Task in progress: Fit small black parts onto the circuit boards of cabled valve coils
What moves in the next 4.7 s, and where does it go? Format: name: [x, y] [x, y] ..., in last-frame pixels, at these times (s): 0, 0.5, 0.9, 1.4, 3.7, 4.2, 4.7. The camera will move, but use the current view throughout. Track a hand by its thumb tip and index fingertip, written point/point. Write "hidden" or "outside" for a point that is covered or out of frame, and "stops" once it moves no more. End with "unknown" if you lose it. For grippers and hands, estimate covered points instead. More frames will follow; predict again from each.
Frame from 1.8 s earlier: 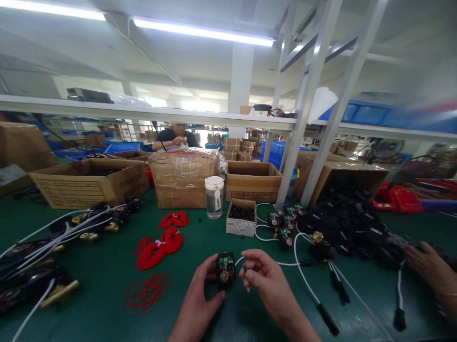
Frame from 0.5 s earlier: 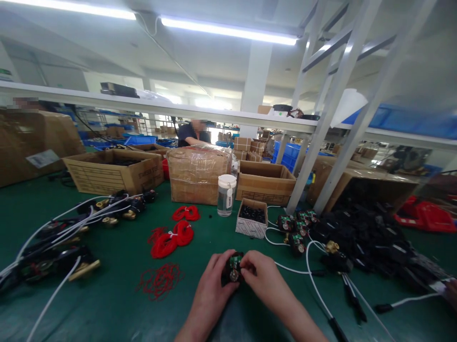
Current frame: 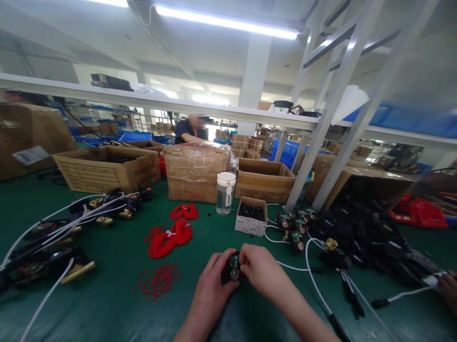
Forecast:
black valve coil with green circuit board and white cable: [233, 268] [235, 267] [232, 265] [277, 251] [288, 240] stops
black valve coil with green circuit board and white cable: [71, 264] [71, 264] hidden hidden hidden [223, 271] [246, 277]
left hand: [230, 285]/[236, 253] [230, 284]/[236, 253] [232, 279]/[232, 251] [279, 261]/[277, 238] unknown
right hand: [250, 268]/[243, 268] [243, 269]/[245, 271] [268, 271]/[261, 257] [316, 278]/[305, 272] unknown

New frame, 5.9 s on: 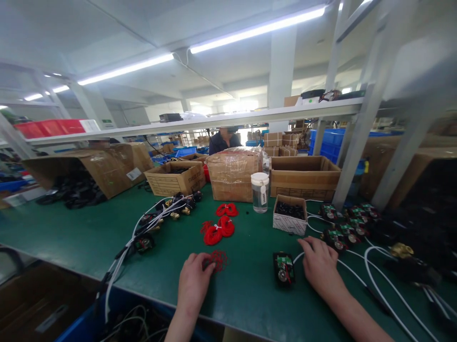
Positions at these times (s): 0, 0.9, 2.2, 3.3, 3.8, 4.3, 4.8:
thin red sealing ring: [212, 261] [212, 238] [287, 262] [288, 276] [280, 276] [283, 274] [286, 265]
left hand: [211, 263]/[211, 261] [212, 233]/[209, 234] [271, 249]/[286, 263] [280, 253]/[290, 269] [274, 258]/[277, 274] [286, 271]/[287, 280] [286, 264]/[284, 266]
right hand: [311, 255]/[299, 242] [309, 253]/[298, 242] [293, 268]/[291, 266] [303, 271]/[281, 292] [292, 273]/[283, 284] [290, 283]/[284, 275] [296, 272]/[289, 267]

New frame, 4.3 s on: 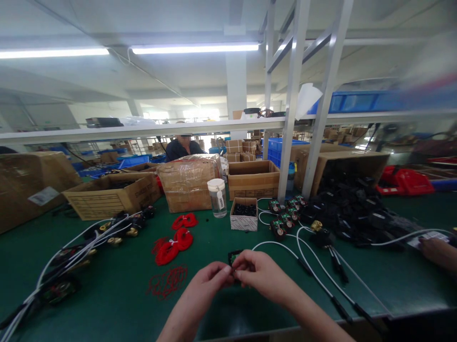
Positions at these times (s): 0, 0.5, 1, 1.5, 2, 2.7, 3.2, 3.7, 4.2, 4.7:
thin red sealing ring: [232, 271] [236, 261] [235, 255] [233, 254] [231, 263] [231, 264] [236, 264] [237, 265] stops
left hand: [233, 266]/[236, 275] [235, 260]/[234, 263] [233, 251]/[232, 256] [228, 243]/[233, 253] [236, 264]/[235, 261] [227, 251]/[228, 259] [240, 263]/[236, 265] [230, 254]/[233, 262] [235, 267]/[233, 265] [232, 270]/[234, 271]
right hand: [238, 277]/[233, 271] [245, 266]/[240, 263] [243, 258]/[239, 256] [240, 260]/[236, 258] [232, 261]/[230, 259] [234, 270]/[234, 269] [239, 268]/[237, 269] [241, 268]/[242, 271] [242, 266]/[245, 267] [248, 267]/[249, 268]

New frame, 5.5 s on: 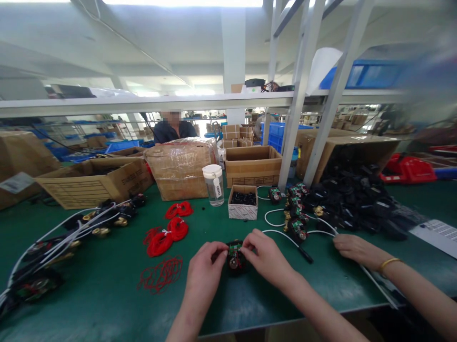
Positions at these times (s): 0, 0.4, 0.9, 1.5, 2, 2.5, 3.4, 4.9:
left hand: [225, 252]/[228, 253] [225, 250]/[228, 253] [226, 247]/[228, 247] [231, 248]/[228, 246] [228, 245]/[232, 246] [227, 246]/[231, 245] [224, 251]/[226, 257] [230, 246]/[238, 242]
right hand: [245, 249]/[245, 253] [244, 246]/[244, 251] [244, 245]/[244, 249] [243, 243]/[242, 242] [242, 242]/[239, 244] [246, 242]/[242, 243] [249, 250]/[247, 255] [247, 243]/[244, 248]

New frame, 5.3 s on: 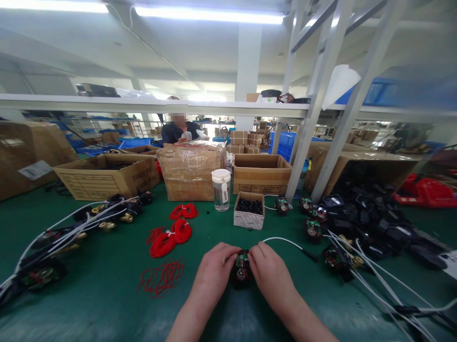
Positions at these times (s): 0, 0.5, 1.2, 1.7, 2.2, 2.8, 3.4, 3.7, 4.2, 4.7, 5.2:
thin red sealing ring: [243, 253] [244, 252] [245, 252] [245, 251] [244, 252] [244, 252] [245, 252] [245, 252] [245, 253] [240, 256] [233, 256]
left hand: [234, 255]/[245, 253] [238, 254]/[246, 254] [239, 252]/[244, 253] [239, 252]/[243, 253] [235, 255]/[241, 253] [237, 253]/[240, 255] [238, 253]/[240, 255] [238, 252]/[241, 254] [237, 253]/[242, 254] [231, 253]/[236, 257] [229, 253]/[232, 258]
right hand: [252, 254]/[250, 262] [252, 253]/[250, 259] [250, 254]/[249, 251] [248, 251]/[250, 251] [249, 251]/[251, 252] [250, 252]/[250, 250] [254, 253]/[252, 257] [255, 254]/[253, 257] [254, 256]/[253, 262] [259, 262]/[258, 268] [258, 255]/[256, 260]

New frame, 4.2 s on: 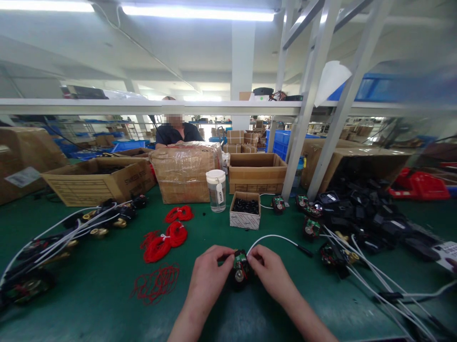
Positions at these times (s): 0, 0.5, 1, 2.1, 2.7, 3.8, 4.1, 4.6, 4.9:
thin red sealing ring: [240, 255] [235, 259] [228, 259] [238, 268] [243, 326] [237, 336] outside outside outside
left hand: [232, 255]/[237, 256] [226, 256]/[231, 259] [224, 256]/[227, 260] [235, 270]/[236, 280] [234, 309]/[233, 319] outside outside [219, 308]/[256, 299] [217, 320]/[255, 302]
right hand: [250, 257]/[249, 263] [254, 263]/[254, 270] [253, 256]/[251, 262] [256, 261]/[251, 261] [255, 323]/[251, 318] outside outside outside [267, 324]/[256, 317]

